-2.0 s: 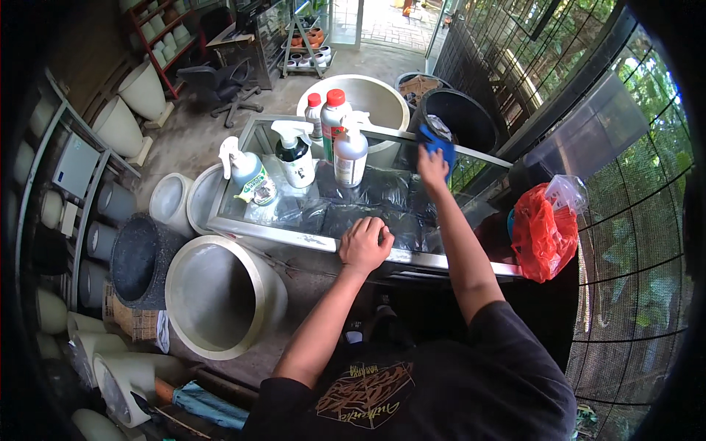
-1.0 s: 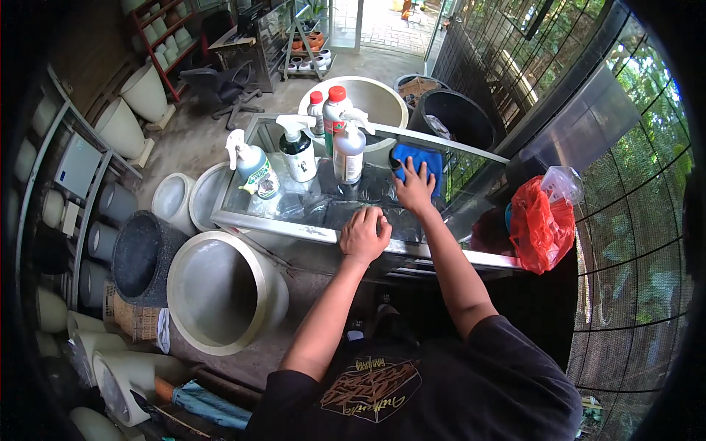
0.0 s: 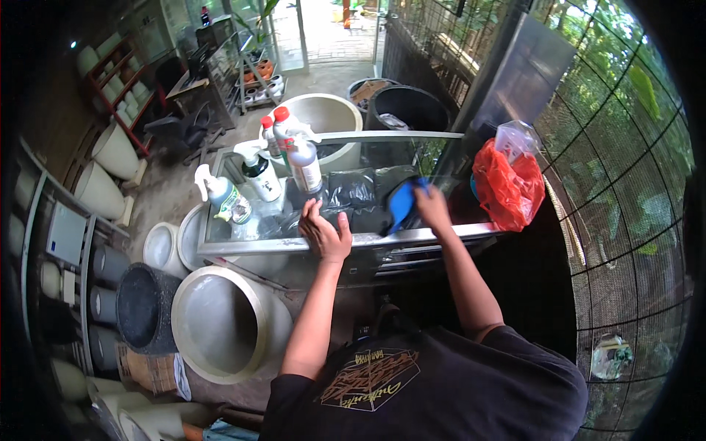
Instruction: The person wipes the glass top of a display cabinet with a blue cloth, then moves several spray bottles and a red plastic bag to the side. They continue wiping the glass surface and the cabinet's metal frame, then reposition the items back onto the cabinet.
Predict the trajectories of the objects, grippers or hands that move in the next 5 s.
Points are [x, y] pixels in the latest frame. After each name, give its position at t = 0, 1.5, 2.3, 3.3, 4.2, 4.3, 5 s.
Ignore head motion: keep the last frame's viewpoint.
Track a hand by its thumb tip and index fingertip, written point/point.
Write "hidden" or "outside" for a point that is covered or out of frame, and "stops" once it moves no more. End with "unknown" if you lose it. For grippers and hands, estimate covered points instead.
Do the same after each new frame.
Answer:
blue cloth: [404, 203] [393, 276] [373, 300] [302, 277] [338, 299] [333, 285] [402, 238]
left hand: [341, 214]/[317, 201] [349, 218]/[344, 217] [353, 305]/[362, 299] [277, 269]/[298, 261] [312, 282]/[333, 278] [316, 268]/[341, 262] [324, 271]/[348, 277]
right hand: [411, 189]/[410, 194] [414, 253]/[410, 262] [390, 276]/[379, 286] [374, 305]/[365, 292] [423, 286]/[420, 221] [353, 307]/[354, 261] [412, 232]/[407, 225]

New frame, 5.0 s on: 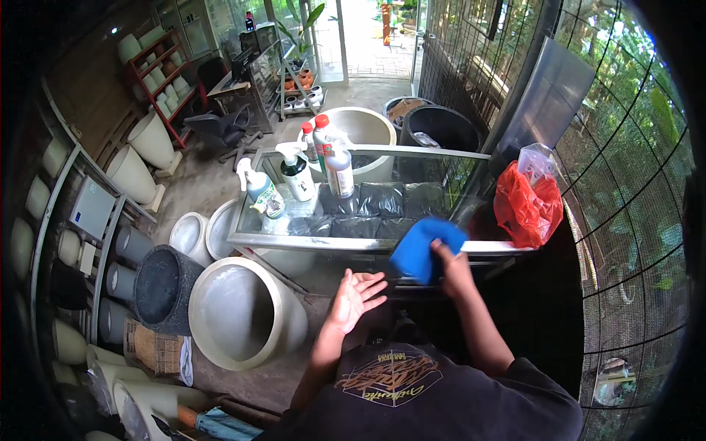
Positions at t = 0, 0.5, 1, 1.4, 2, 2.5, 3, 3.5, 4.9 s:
blue cloth: [425, 248] [382, 226] [462, 201] [374, 294] [367, 260] [344, 231] stops
red plastic bag: [528, 203] [528, 203] [528, 203] [528, 203] [528, 203] [528, 203] [528, 196] [519, 201] [473, 152]
left hand: [347, 270]/[369, 278] [329, 285]/[342, 288] [340, 288]/[349, 290] [356, 294]/[366, 287] [354, 269]/[348, 257] [357, 258]/[319, 242] [450, 242]/[450, 227] [444, 231]/[442, 228] [450, 215]/[446, 199]
right hand: [435, 243]/[431, 236] [386, 245]/[394, 225] [449, 216]/[453, 200] [377, 281]/[377, 287] [422, 263]/[420, 253] [511, 249]/[522, 243] [523, 223]/[544, 204] [527, 226]/[541, 217] [475, 166]/[490, 156]

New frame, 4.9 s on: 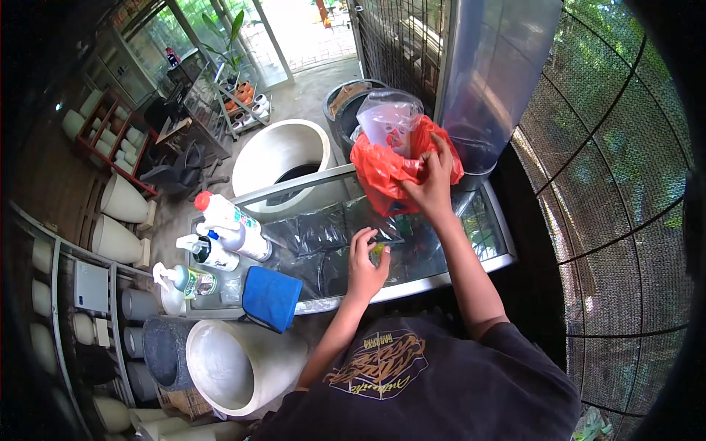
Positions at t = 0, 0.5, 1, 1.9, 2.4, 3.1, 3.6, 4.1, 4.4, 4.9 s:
pale gray spray bottle: [245, 243] [245, 243] [245, 243] [423, 251] [480, 221] [480, 202] [500, 180] [504, 177] stops
dark spray bottle with white label: [213, 254] [213, 254] [213, 254] [215, 253] [213, 251] [213, 253] [211, 254] [211, 256] [236, 248] [372, 240]
left hand: [386, 248]/[376, 231] [384, 261]/[383, 251] [295, 316]/[297, 305] [241, 259]/[213, 254] [231, 250]/[213, 251] [227, 251]/[210, 254] [226, 253]/[209, 257] [225, 254]/[206, 257] [255, 258]/[234, 251] [383, 269]/[375, 248]
right hand: [406, 179]/[423, 163] [402, 198]/[420, 162] [272, 272]/[287, 217] [402, 271]/[439, 240] [454, 234]/[492, 229] [457, 220]/[485, 199] [478, 192]/[508, 186] [482, 185]/[514, 184] [482, 185]/[514, 184] [485, 207]/[512, 195]

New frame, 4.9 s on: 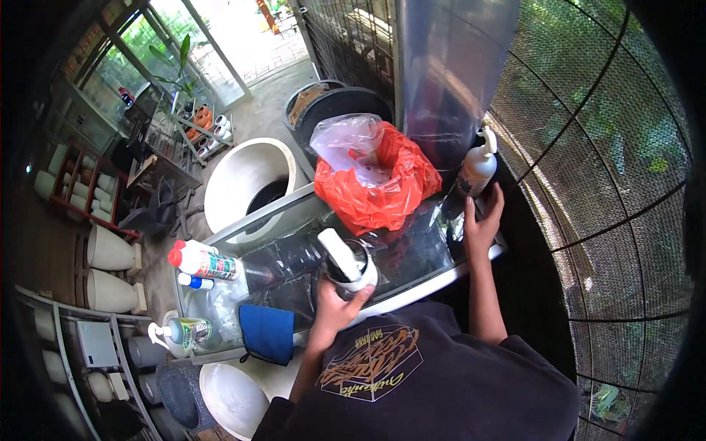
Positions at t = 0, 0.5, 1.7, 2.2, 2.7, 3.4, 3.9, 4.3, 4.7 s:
dark spray bottle with white label: [350, 268] [441, 238] [452, 188] [453, 202] [455, 191] [456, 184] [454, 185] stops
left hand: [369, 288]/[357, 268] [439, 267]/[420, 220] [455, 215]/[425, 183] [445, 227]/[424, 192] [457, 216]/[430, 185] [459, 207]/[432, 178] [457, 205]/[430, 178] [449, 215]/[422, 184] [362, 332]/[361, 309]
right hand: [464, 201]/[491, 183] [430, 263]/[453, 219] [447, 221]/[463, 201] [443, 224]/[464, 201] [452, 217]/[463, 202] [450, 217]/[465, 200] [448, 217]/[465, 196] [442, 216]/[463, 193] [442, 243]/[447, 232]

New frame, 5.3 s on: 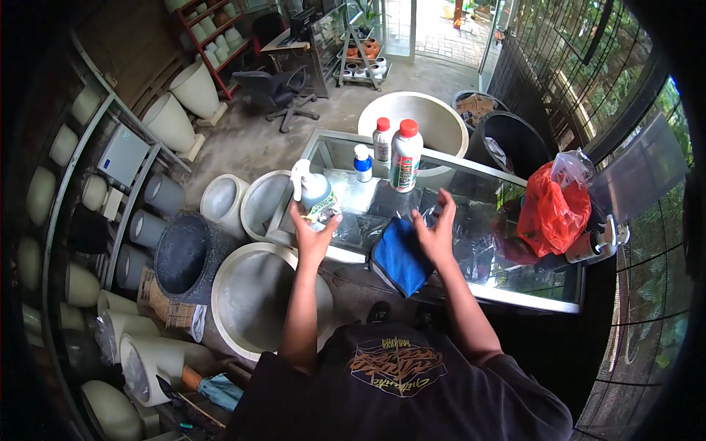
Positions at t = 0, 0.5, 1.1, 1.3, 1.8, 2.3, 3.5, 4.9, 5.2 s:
spray bottle with green label: [318, 200] [328, 201] [407, 188] [464, 199] [572, 285] [583, 274] [585, 268] [593, 269] [593, 269]
large white bottle with red cap: [405, 157] [407, 154] [507, 225] [535, 252] [592, 285] [602, 282] [605, 271] [615, 269] [615, 269]
left hand: [337, 218]/[302, 200] [351, 219]/[335, 202] [411, 213]/[404, 197] [458, 227]/[457, 211] [549, 303]/[556, 280] [561, 292]/[565, 268] [556, 286]/[563, 257] [557, 277]/[559, 259] [547, 287]/[552, 275]
right hand: [415, 214]/[441, 192] [392, 182]/[422, 155] [478, 242]/[503, 230] [502, 264]/[525, 259] [558, 295]/[575, 292] [566, 292]/[585, 291] [565, 286]/[585, 282] [573, 287]/[588, 288] [570, 295]/[584, 295]

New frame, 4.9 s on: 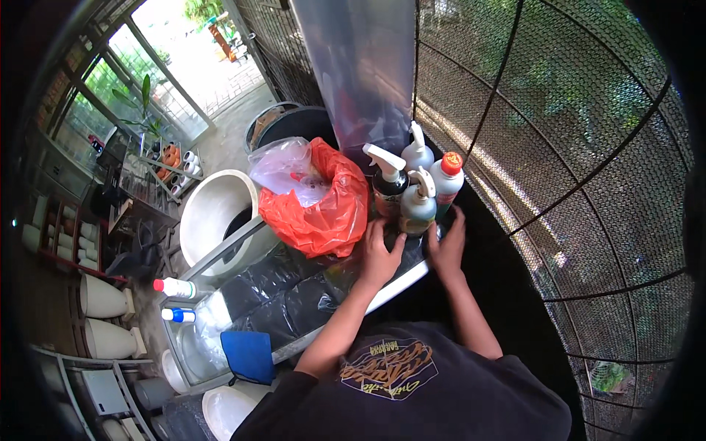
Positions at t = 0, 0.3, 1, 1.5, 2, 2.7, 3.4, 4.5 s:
small white bottle with red cap: [175, 288] [175, 288] [175, 288] [176, 287] [206, 292] [393, 272] [451, 229] [463, 221]
small blue bottle with white cap: [179, 315] [179, 315] [179, 315] [188, 313] [201, 302] [349, 277] [418, 251] [437, 237]
left hand: [402, 236]/[388, 219] [394, 260]/[389, 244] [244, 333]/[236, 322] [202, 311]/[189, 307] [214, 303]/[203, 301] [355, 292]/[342, 268] [425, 263]/[411, 239] [414, 247]/[410, 241]
right hand: [433, 222]/[454, 205] [436, 235]/[454, 217] [287, 307]/[281, 285] [200, 300]/[197, 268] [229, 303]/[223, 278] [386, 290]/[403, 267] [440, 248]/[454, 234] [444, 253]/[465, 235]

